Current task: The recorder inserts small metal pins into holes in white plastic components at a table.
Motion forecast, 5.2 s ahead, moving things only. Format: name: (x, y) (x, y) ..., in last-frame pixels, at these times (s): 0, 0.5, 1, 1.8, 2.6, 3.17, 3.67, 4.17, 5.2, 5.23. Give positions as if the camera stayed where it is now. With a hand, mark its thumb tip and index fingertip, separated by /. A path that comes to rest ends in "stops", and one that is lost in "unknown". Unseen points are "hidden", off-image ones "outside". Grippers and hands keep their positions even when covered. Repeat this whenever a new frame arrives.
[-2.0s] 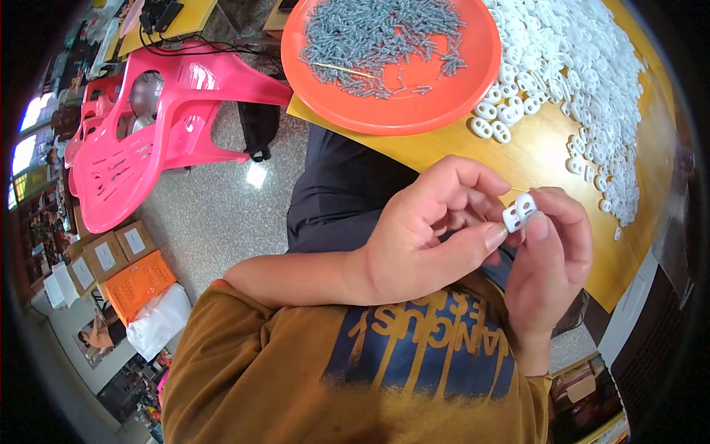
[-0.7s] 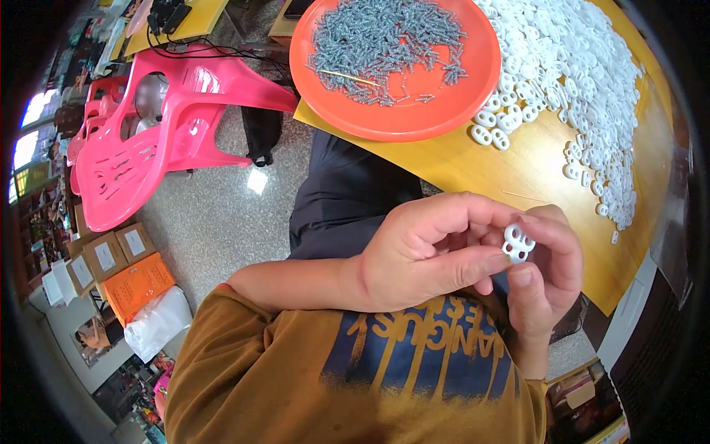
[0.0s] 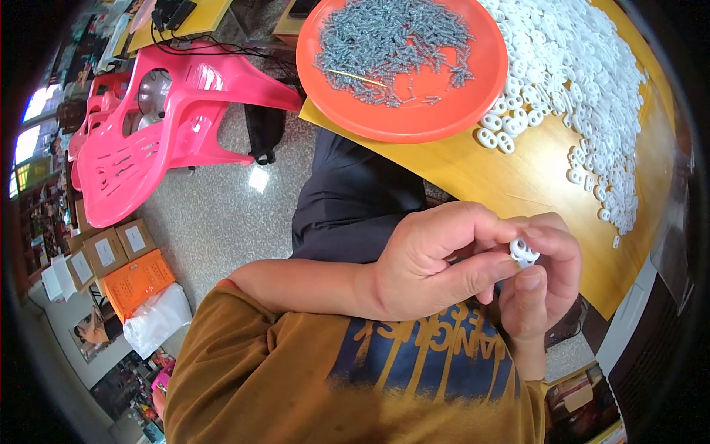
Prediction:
white plastic cord lock: (522, 253) (525, 254) (525, 257) (524, 248) (535, 231) (552, 202) hidden hidden hidden hidden
left hand: (494, 270)/(522, 235) (492, 275)/(520, 236) (494, 276)/(523, 239) (491, 266)/(518, 230) (511, 243)/(531, 217) (541, 198)/(547, 181) (546, 38)/(541, 37) unknown
right hand: (526, 275)/(528, 234) (536, 285)/(532, 226) (539, 286)/(536, 225) (539, 271)/(533, 218) (542, 256)/(544, 212) (550, 225)/(560, 185) (581, 216)/(584, 200) (596, 252)/(604, 232) (583, 252)/(601, 238) (585, 252)/(602, 236)

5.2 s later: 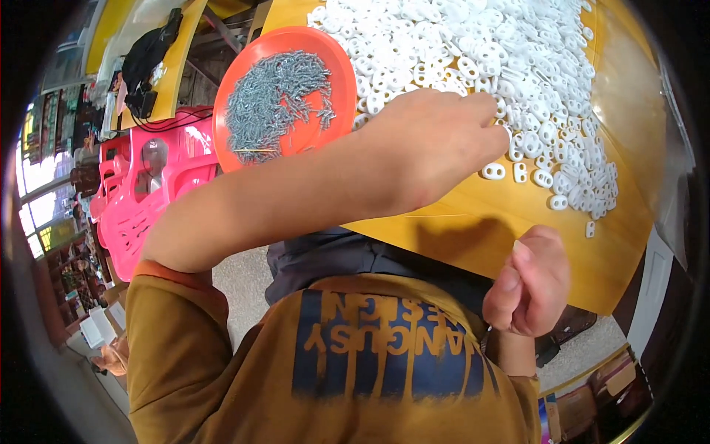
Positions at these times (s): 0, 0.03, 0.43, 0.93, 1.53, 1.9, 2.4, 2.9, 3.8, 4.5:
white plastic cord lock insert: hidden hidden hidden hidden (372, 276) (364, 269) (367, 266) (365, 264) (360, 261) (275, 207)
left hand: (473, 157)/(478, 148) (472, 156)/(477, 147) (470, 180)/(471, 164) (385, 285)/(388, 267) (369, 284)/(368, 270) (362, 279)/(356, 268) (365, 274)/(364, 261) unknown
right hand: (504, 264)/(516, 248) (505, 265)/(516, 246) (518, 266)/(522, 236) (405, 158)/(383, 127) (321, 141)/(316, 136) (319, 144)/(310, 143) (321, 163)/(312, 153) (315, 157)/(310, 148) (308, 147)/(295, 144) (303, 197)/(287, 170)

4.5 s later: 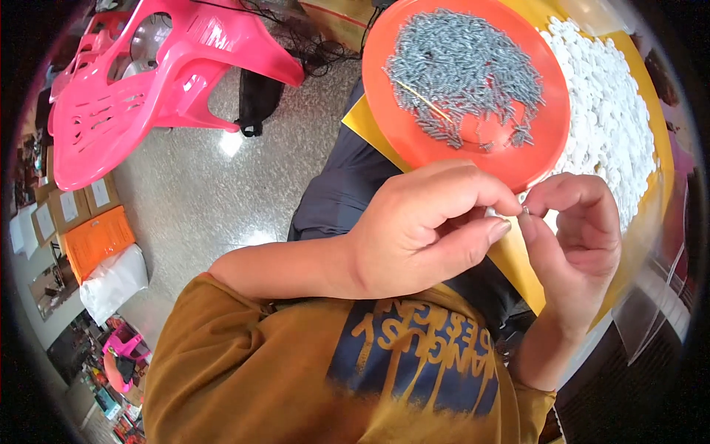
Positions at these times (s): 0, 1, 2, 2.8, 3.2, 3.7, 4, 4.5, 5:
white plastic cord lock insert: (491, 212) hidden (538, 273) (532, 275) (531, 274) stops
small metal spring: (525, 210) (538, 261) (542, 275) (541, 274) (539, 277) (528, 273) stops
left hand: (490, 229)/(512, 206) (532, 260)/(533, 257) (524, 286)/(546, 256) (515, 277)/(535, 264) (518, 278)/(532, 265) (514, 276)/(530, 264) (513, 274)/(525, 264) stops
right hand: (529, 222)/(551, 198) (528, 272)/(546, 258) (546, 279)/(547, 270) (550, 276)/(547, 267) (546, 281)/(546, 272) (533, 277)/(536, 277) (530, 275)/(532, 277) stops

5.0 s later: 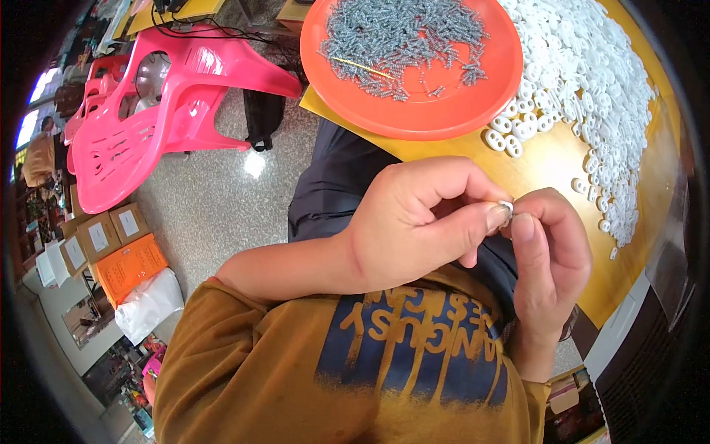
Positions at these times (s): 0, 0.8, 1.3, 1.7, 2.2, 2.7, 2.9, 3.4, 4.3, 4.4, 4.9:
white plastic cord lock insert: (506, 211) (501, 213) (505, 213) (487, 209) (483, 203) (495, 215) (506, 221) (531, 221) stops
small metal spring: (510, 216) (505, 219) (518, 219) (491, 214) (494, 206) (507, 219) (517, 225) (543, 225) stops
white oval cord lock housing: (579, 185) (579, 185) (579, 185) (579, 185) (579, 185) (577, 188) (581, 199) (559, 220) stops
left hand: (489, 219)/(501, 207) (485, 220)/(496, 208) (491, 214)/(503, 206) (478, 213)/(486, 207) (473, 201)/(482, 199) (486, 211)/(493, 208) (497, 215)/(503, 213) (517, 216)/(526, 209) stops
right hand: (516, 218)/(516, 219) (507, 223)/(510, 222) (518, 231)/(524, 215) (499, 218)/(502, 221) (584, 206)/(589, 200) (585, 196)/(591, 191) (579, 206)/(587, 202) (579, 235)/(565, 191) (558, 235)/(566, 209) (559, 235)/(567, 209) (568, 238)/(568, 213)

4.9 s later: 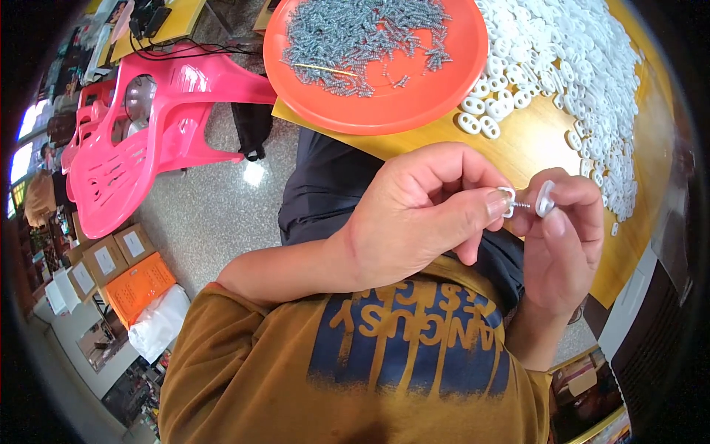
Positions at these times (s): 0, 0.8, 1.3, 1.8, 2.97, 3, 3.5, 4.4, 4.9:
white plastic cord lock insert: (508, 202) (506, 203) (508, 204) (509, 207) (513, 231) (513, 231) (516, 244) (519, 266) (521, 266)
white oval cord lock housing: (545, 199) (533, 206) (523, 204) (522, 203) (525, 221) (525, 222) (526, 235) (531, 256) (532, 254)
left hand: (494, 198)/(502, 194) (495, 201)/(501, 200) (495, 206)/(508, 199) (494, 214)/(506, 179) (492, 245)/(521, 194) (493, 245)/(521, 194) (489, 253)/(521, 208) (486, 271)/(522, 227) (499, 267)/(524, 230)
right hand: (555, 219)/(554, 192) (539, 219)/(540, 185) (526, 216)/(529, 179) (533, 216)/(523, 177) (532, 238)/(531, 209) (532, 239)/(531, 210) (520, 264)/(530, 223) (508, 287)/(532, 239) (516, 289)/(536, 238)

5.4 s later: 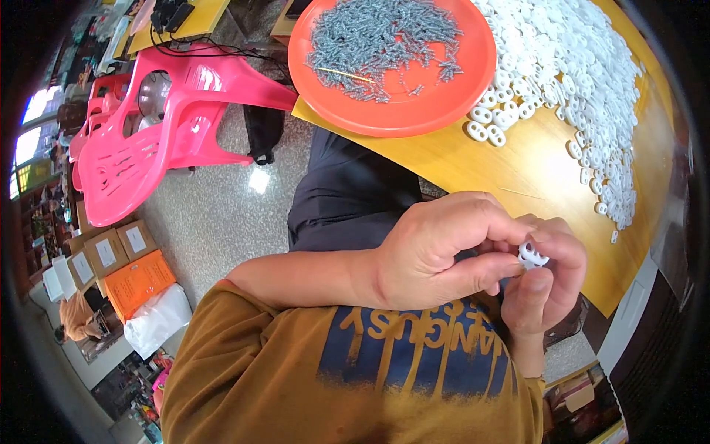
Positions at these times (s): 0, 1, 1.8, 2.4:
white plastic cord lock insert: (528, 262) (531, 231) hidden hidden
white oval cord lock housing: (534, 254) (537, 230) hidden hidden
left hand: (505, 266)/(526, 241) (513, 240)/(529, 212) unknown
right hand: (534, 278)/(537, 236) (526, 251)/(540, 216) (557, 127)/(553, 114) (546, 132)/(551, 114)

